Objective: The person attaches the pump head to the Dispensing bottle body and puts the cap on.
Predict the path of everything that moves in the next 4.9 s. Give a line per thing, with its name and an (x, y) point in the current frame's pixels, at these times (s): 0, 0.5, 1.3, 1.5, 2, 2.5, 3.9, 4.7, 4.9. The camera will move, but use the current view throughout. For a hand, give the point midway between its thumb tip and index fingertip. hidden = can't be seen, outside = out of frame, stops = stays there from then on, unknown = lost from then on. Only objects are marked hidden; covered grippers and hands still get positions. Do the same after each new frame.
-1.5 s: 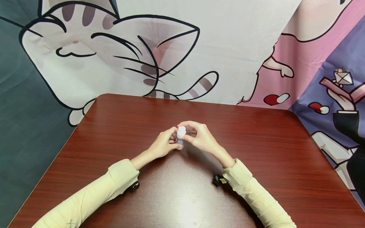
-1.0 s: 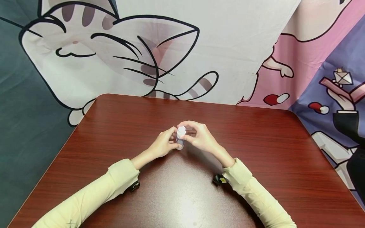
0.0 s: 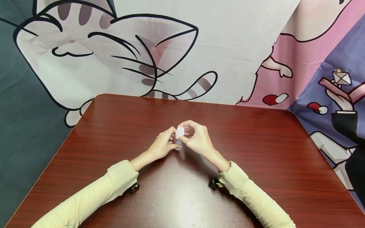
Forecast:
right hand: (178, 133) (177, 132) (177, 133) (177, 133) (176, 133) (178, 133) (184, 133) (186, 130) (186, 129)

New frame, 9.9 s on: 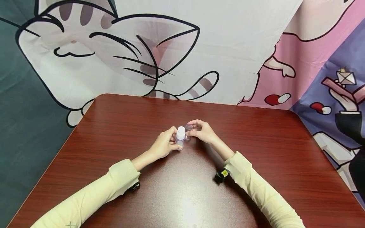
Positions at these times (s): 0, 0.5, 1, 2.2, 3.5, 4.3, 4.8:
clear plastic cap: (189, 130) (189, 130) (190, 129) (190, 126) (192, 119) (189, 119) (187, 120)
right hand: (187, 129) (186, 129) (187, 127) (188, 121) (190, 115) (187, 116) (184, 118)

